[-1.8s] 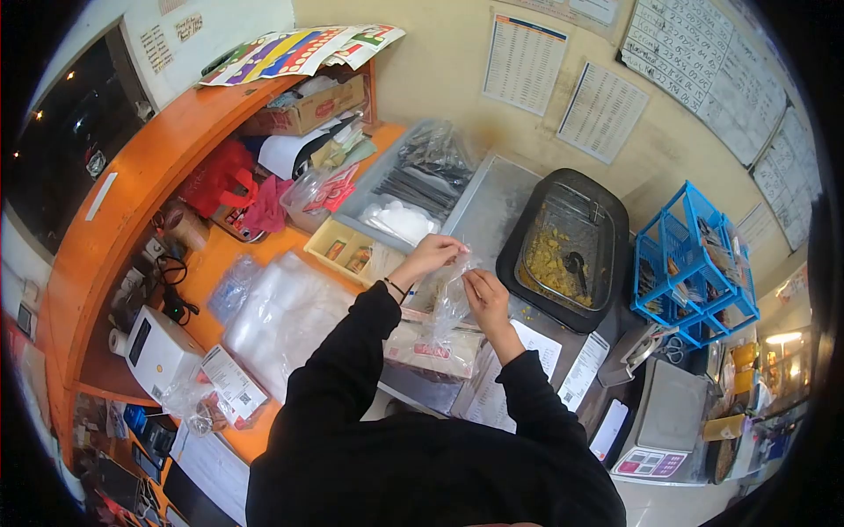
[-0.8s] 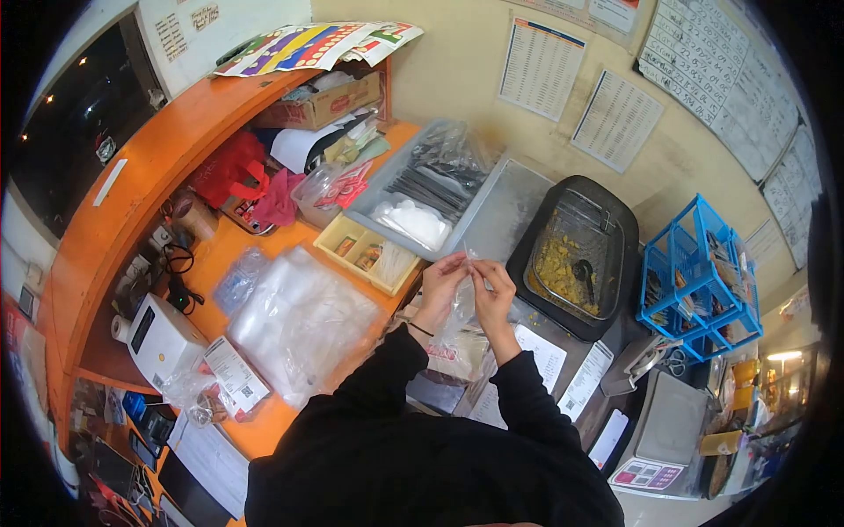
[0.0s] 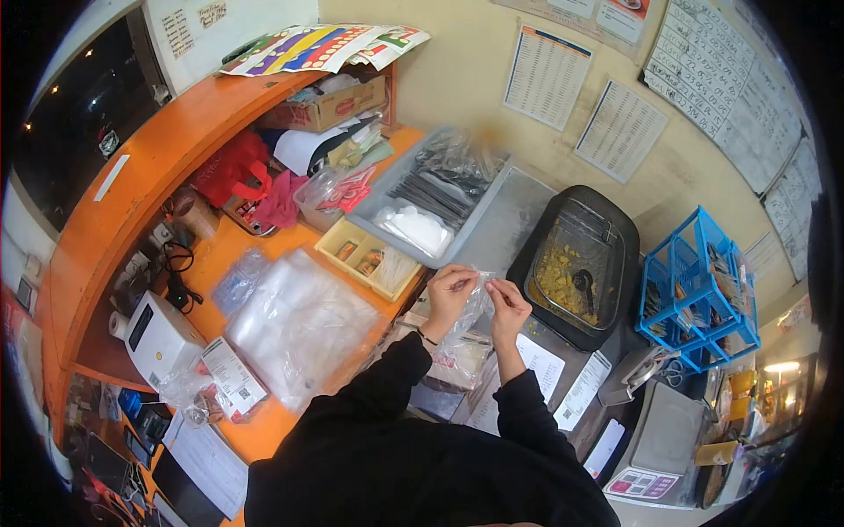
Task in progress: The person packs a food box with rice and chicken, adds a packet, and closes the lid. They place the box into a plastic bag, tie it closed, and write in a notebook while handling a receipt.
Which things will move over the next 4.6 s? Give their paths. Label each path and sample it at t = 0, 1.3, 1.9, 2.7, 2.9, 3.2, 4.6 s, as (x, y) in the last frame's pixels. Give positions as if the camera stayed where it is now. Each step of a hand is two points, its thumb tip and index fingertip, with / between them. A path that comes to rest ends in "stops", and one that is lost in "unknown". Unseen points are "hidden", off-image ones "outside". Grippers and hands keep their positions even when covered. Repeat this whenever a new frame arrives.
black pen: hidden hidden hidden hidden (617, 406) (588, 415) (642, 399)
left hand: (475, 279)/(475, 275) (478, 283)/(482, 272) (476, 290)/(471, 280) (522, 451)/(534, 440) (552, 445)/(562, 429) stops
right hand: (488, 287)/(491, 282) (493, 280)/(492, 275) (506, 298)/(507, 284) (569, 352)/(572, 349) (608, 396)/(608, 394) (587, 410)/(588, 410) (650, 384)/(653, 383)

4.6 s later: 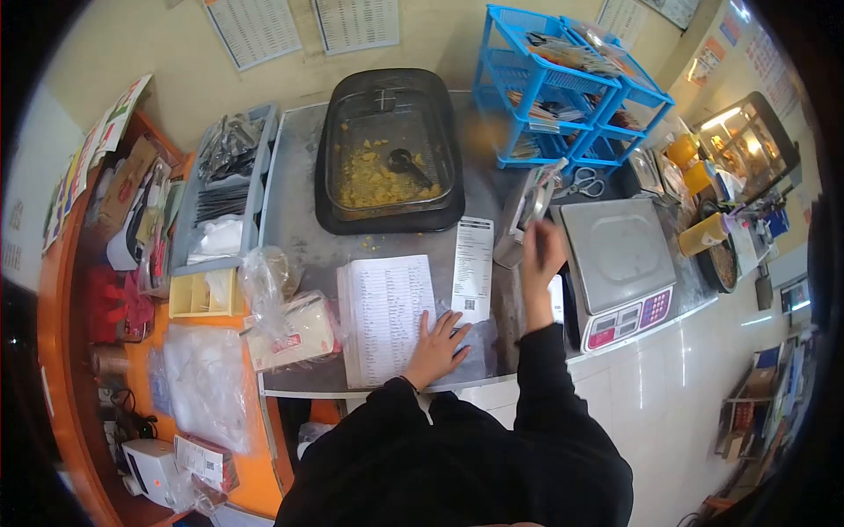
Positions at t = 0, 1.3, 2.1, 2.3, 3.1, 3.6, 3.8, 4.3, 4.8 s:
clear plastic bag with food box: (286, 324) (301, 323) (278, 297) (277, 298) (281, 294) (279, 296) (280, 298) (285, 306) (295, 319)
white printed receipt: (472, 269) (451, 267) (323, 336) (322, 337) (325, 335) (326, 336) (335, 331) (325, 333) (326, 328)
black pen: (539, 242) hidden (551, 175) stops
left hand: (468, 348)/(468, 327) (307, 367)/(329, 383) (329, 343)/(324, 314) (328, 346)/(323, 319) (332, 341)/(329, 314) (332, 341)/(328, 315) unknown
right hand: (532, 223)/(536, 219) (451, 274)/(447, 267) (545, 236)/(539, 240) (535, 224)/(528, 230) (410, 266)/(410, 271) (327, 278)/(325, 262) (327, 283)/(327, 271) (491, 225)/(495, 225) (533, 235)/(528, 234)

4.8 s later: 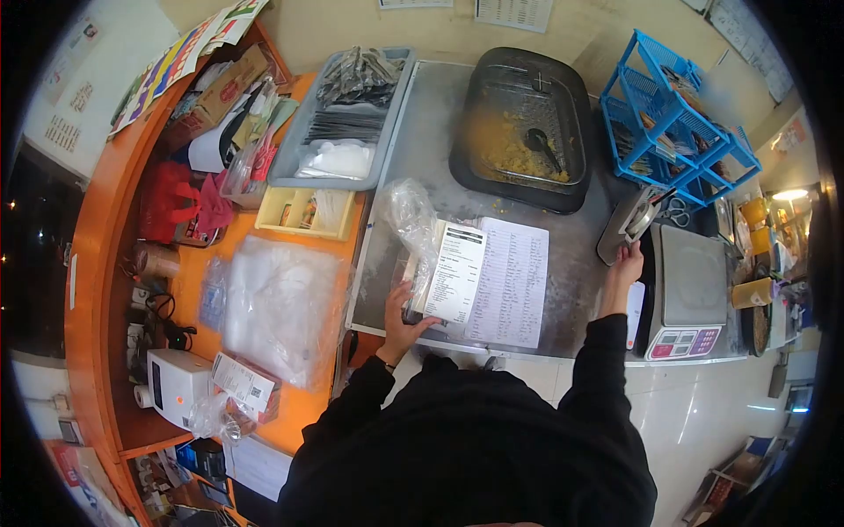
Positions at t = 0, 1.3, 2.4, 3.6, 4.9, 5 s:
clear plastic bag with food box: (423, 257) (426, 256) (383, 315) (292, 458) (285, 423) (285, 423)
white printed receipt: (455, 273) (463, 262) (414, 318) (311, 444) (303, 405) (303, 405)
left hand: (438, 320)/(412, 294) (429, 313)/(417, 296) (289, 417)/(275, 427) (314, 456)/(297, 464) (405, 403)/(378, 400) (428, 375)/(412, 365)
right hand: (636, 242)/(632, 240) (424, 305)/(440, 301) (355, 237)/(354, 235) (265, 464)/(256, 461) (410, 353)/(406, 343) (476, 335)/(476, 330)

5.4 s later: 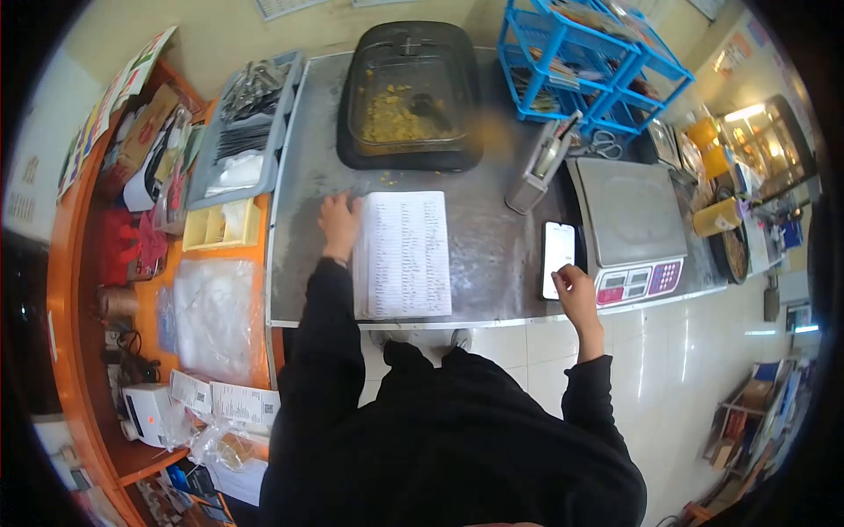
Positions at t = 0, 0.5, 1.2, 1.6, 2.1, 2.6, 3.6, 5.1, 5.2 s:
black pen: hidden hidden (574, 123) (592, 160) (472, 237) (495, 283) (484, 286) (496, 266) (499, 261)
left hand: (360, 203)/(349, 197) (390, 181)/(384, 185) (430, 241)/(414, 228) (399, 280)/(369, 262) (430, 256)/(420, 231) (418, 254)/(399, 227) unknown
right hand: (553, 276)/(558, 280) (541, 293)/(544, 293) (564, 127)/(570, 131) (601, 145)/(595, 144) (470, 234)/(466, 234) (462, 272)/(465, 264) (445, 270)/(453, 268) (464, 255)/(473, 253) (471, 250)/(478, 249)

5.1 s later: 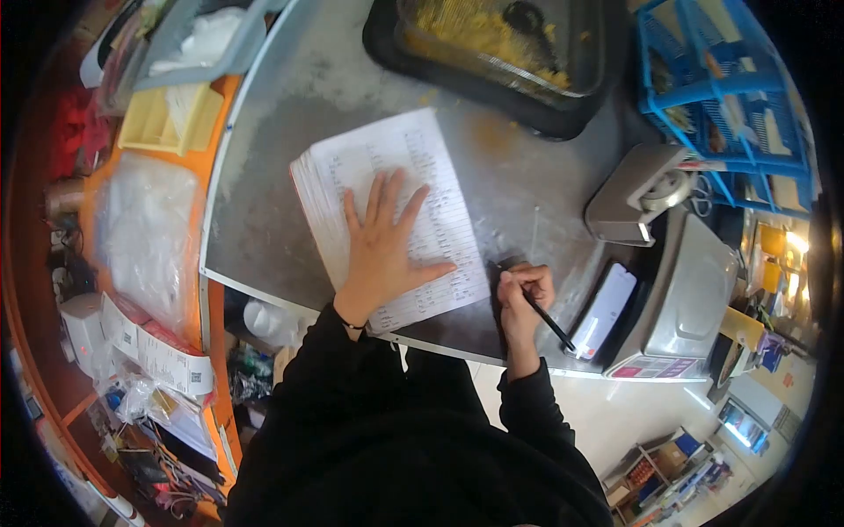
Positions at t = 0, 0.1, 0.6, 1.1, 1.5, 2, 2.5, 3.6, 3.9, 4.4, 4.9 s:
black pen: (542, 314) (552, 315) (589, 284) (588, 256) (571, 272) (534, 305) (456, 364) (549, 273) (568, 282) (568, 282) hidden
open lined notebook: (390, 220) (393, 224) (408, 216) (410, 219) (410, 220) (410, 220) (410, 220) (410, 220) (422, 219) (493, 255) (540, 285)
left hand: (444, 258)/(419, 190) (413, 250)/(381, 195) (378, 250)/(343, 206) (353, 247)/(325, 203) (215, 181)/(204, 162) (185, 177)/(180, 165) (209, 184)/(211, 154) (186, 125)/(171, 117) (406, 223)/(354, 189) (475, 254)/(447, 218) (605, 353)/(620, 304)
right hand: (506, 274)/(520, 277) (520, 276)/(530, 279) (556, 284)/(565, 293) (569, 240)/(577, 242) (553, 217)/(560, 214) (543, 206)/(551, 204) (240, 132)/(241, 121) (543, 283)/(542, 284) (572, 340)/(581, 324) (673, 407)/(677, 396) (706, 377)/(710, 364)

